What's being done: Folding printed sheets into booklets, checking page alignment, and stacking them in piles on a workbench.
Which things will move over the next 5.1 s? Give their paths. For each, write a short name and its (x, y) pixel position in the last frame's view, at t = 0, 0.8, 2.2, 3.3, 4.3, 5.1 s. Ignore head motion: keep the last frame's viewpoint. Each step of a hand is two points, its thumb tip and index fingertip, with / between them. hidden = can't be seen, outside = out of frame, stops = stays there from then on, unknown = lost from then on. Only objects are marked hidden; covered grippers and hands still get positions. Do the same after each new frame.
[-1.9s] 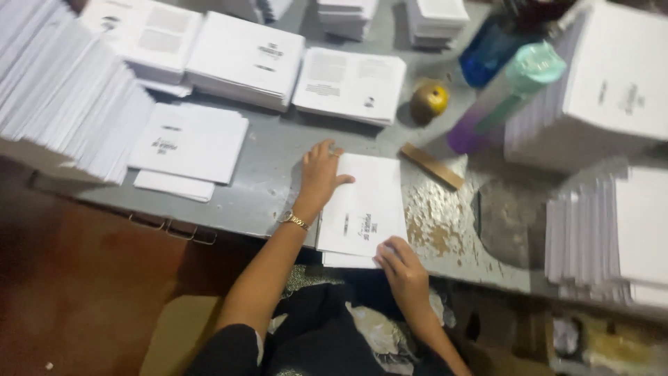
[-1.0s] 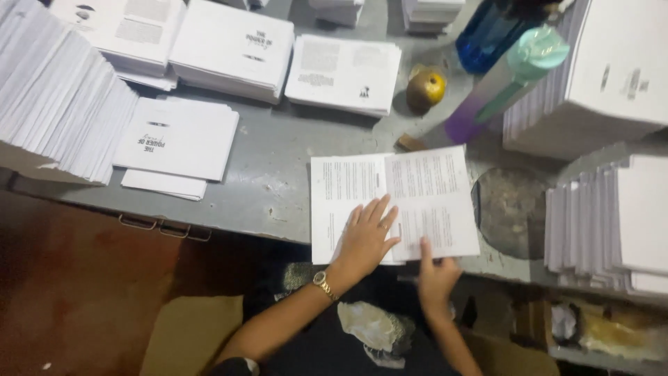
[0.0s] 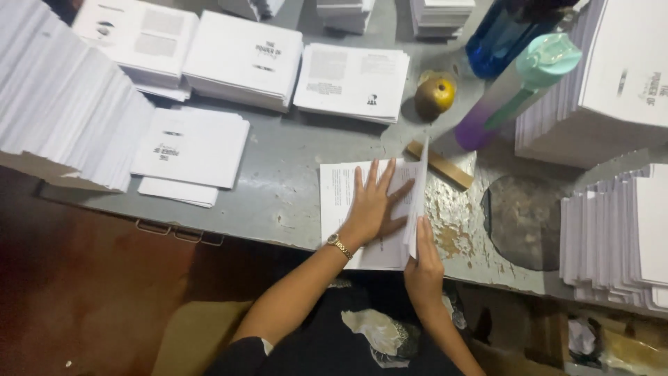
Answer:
folded title sheet printed 'The Power of': (381, 212) (408, 223) (367, 240) (366, 254) (363, 260) (374, 216)
left hand: (411, 215)/(414, 176) (338, 253)/(294, 211) (335, 247)/(335, 249) (329, 253)/(327, 255) (330, 255)/(327, 257) (347, 215)/(337, 211)
right hand: (418, 251)/(420, 221) (427, 269)/(450, 232) (406, 255)/(421, 230) (411, 276)/(418, 267) (419, 283)/(420, 278) (411, 218)/(416, 213)

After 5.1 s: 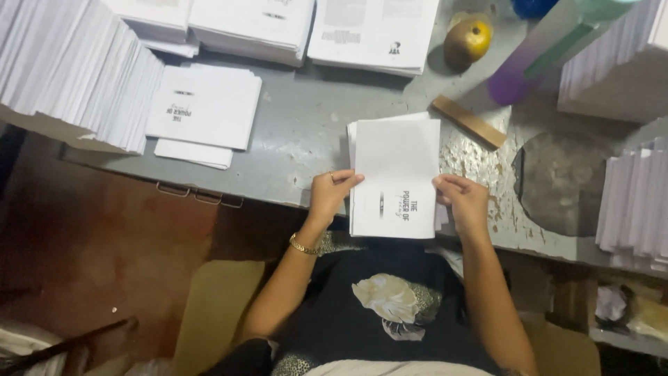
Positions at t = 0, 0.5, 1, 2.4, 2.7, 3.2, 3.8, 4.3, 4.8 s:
folded title sheet printed 'The Power of': (395, 178) (393, 179) (380, 171) (382, 170) (387, 172) (383, 175) (371, 223) (385, 214) (377, 229)
bundle of folded booklet sheets: (386, 172) (386, 172) (386, 172) (386, 172) (386, 172) (386, 172) (368, 226) (378, 222) (375, 221)
wooden creasing block: (469, 122) (469, 122) (469, 122) (439, 177) (449, 208) (449, 108) (453, 112) stops
left hand: (365, 176)/(355, 172) (362, 177)/(349, 169) (350, 173)/(335, 142) (395, 190)/(391, 166) (395, 189)/(391, 166) (395, 191)/(393, 170) (348, 231)/(350, 229) (338, 216)/(353, 216) (352, 224)/(358, 221)
right hand: (434, 179)/(439, 174) (432, 180)/(437, 175) (417, 174)/(423, 170) (441, 185)/(430, 163) (445, 210)/(427, 195) (434, 119)/(445, 95) (391, 228)/(408, 199) (434, 214)/(433, 211) (414, 212)/(420, 210)

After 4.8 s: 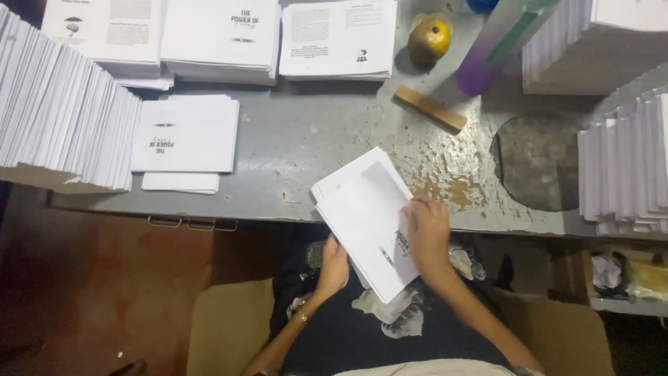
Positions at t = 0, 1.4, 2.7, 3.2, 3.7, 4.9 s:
folded title sheet printed 'The Power of': (372, 230) (375, 226) (367, 226) (375, 222) (437, 193) (369, 197)
bundle of folded booklet sheets: (368, 222) (370, 223) (366, 220) (372, 221) (417, 203) (371, 189)
left hand: (347, 228)/(352, 225) (348, 222)/(352, 215) (341, 235)/(349, 229) (341, 231)/(348, 227) (336, 227)/(348, 224) (349, 200)/(339, 188)
right hand: (404, 208)/(410, 206) (402, 217)/(410, 203) (403, 224)/(407, 201) (402, 222)/(409, 205) (450, 192)/(459, 164) (418, 218)/(416, 198)

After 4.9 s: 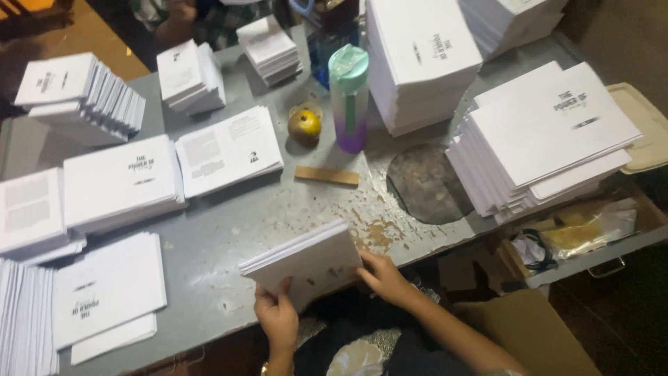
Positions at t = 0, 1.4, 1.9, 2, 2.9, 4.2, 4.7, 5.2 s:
bundle of folded booklet sheets: (110, 289) (110, 289) (116, 282) (112, 282) (223, 274) (212, 284) stops
bunch of folded text pages: hidden hidden hidden hidden (227, 271) (290, 249) (303, 251) (293, 271)
folded text sheet with small illustration: hidden hidden hidden hidden hidden (195, 288) (202, 285) (277, 265)
left hand: (287, 280)/(276, 272) (187, 283)/(182, 275) (123, 316)/(113, 299) (125, 316)/(112, 299) (185, 283)/(175, 275) (336, 307)/(307, 277) (216, 310)/(169, 324) (305, 306)/(315, 296)

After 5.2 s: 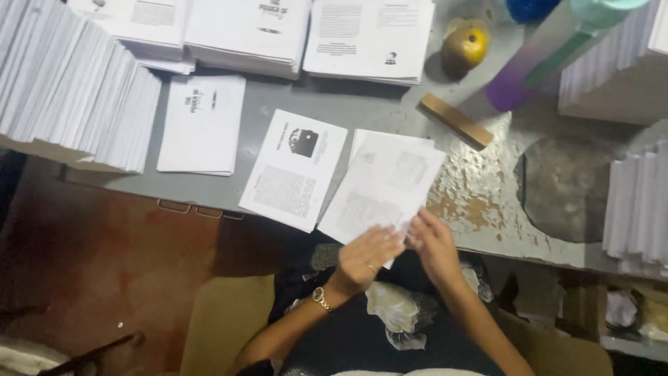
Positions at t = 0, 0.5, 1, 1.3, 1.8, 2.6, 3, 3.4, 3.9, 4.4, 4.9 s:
folded text sheet with small illustration: (382, 196) (393, 190) (397, 198) (399, 195) (425, 189) (450, 190) (437, 194) (446, 205) (416, 216) (400, 211) (404, 220)
left hand: (392, 250)/(405, 246) (418, 268)/(426, 253) (396, 174)/(385, 137) (388, 168)/(377, 140) (419, 187)/(418, 162) (460, 201)/(455, 165) (473, 209)/(457, 162) (384, 202)/(367, 173) (377, 219)/(368, 198) (368, 211)/(365, 208) (365, 222)/(361, 218)
right hand: (417, 219)/(413, 201) (421, 217)/(424, 194) (403, 254)/(402, 228) (402, 255)/(404, 226) (444, 240)/(437, 250) (482, 228)/(502, 217) (465, 234)/(485, 218) (476, 245)/(471, 253) (468, 247)/(472, 230) (411, 246)/(400, 231) (422, 234)/(441, 210)

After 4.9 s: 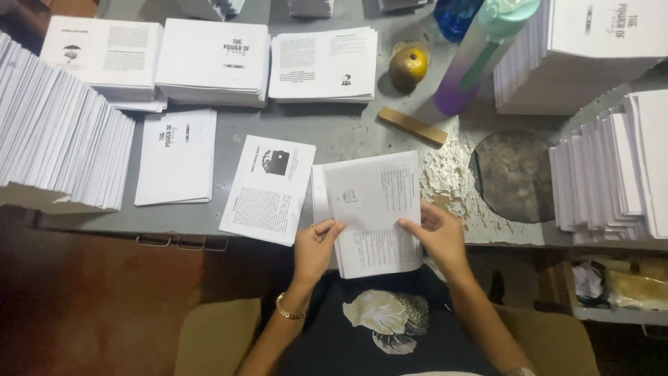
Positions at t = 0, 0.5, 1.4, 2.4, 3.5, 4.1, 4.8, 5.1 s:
wooden creasing block: (412, 126) (412, 126) (412, 126) (412, 126) (412, 126) (412, 126) (408, 130) (414, 211)
folded text sheet with small illustration: (374, 214) (371, 221) (371, 227) (369, 195) (353, 193) stops
left hand: (341, 225)/(338, 222) (337, 222)/(333, 218) (338, 219)/(336, 225) (339, 194)/(328, 187) (327, 193)/(316, 173) (374, 207)/(381, 197) (372, 207)/(371, 184) (371, 206)/(362, 180)
right hand: (393, 226)/(407, 202) (407, 231)/(415, 217) (407, 243)/(410, 239) (403, 194)/(406, 192) (387, 191)/(400, 173) (386, 189)/(396, 188) (402, 140)/(408, 122) (417, 217)/(401, 207)

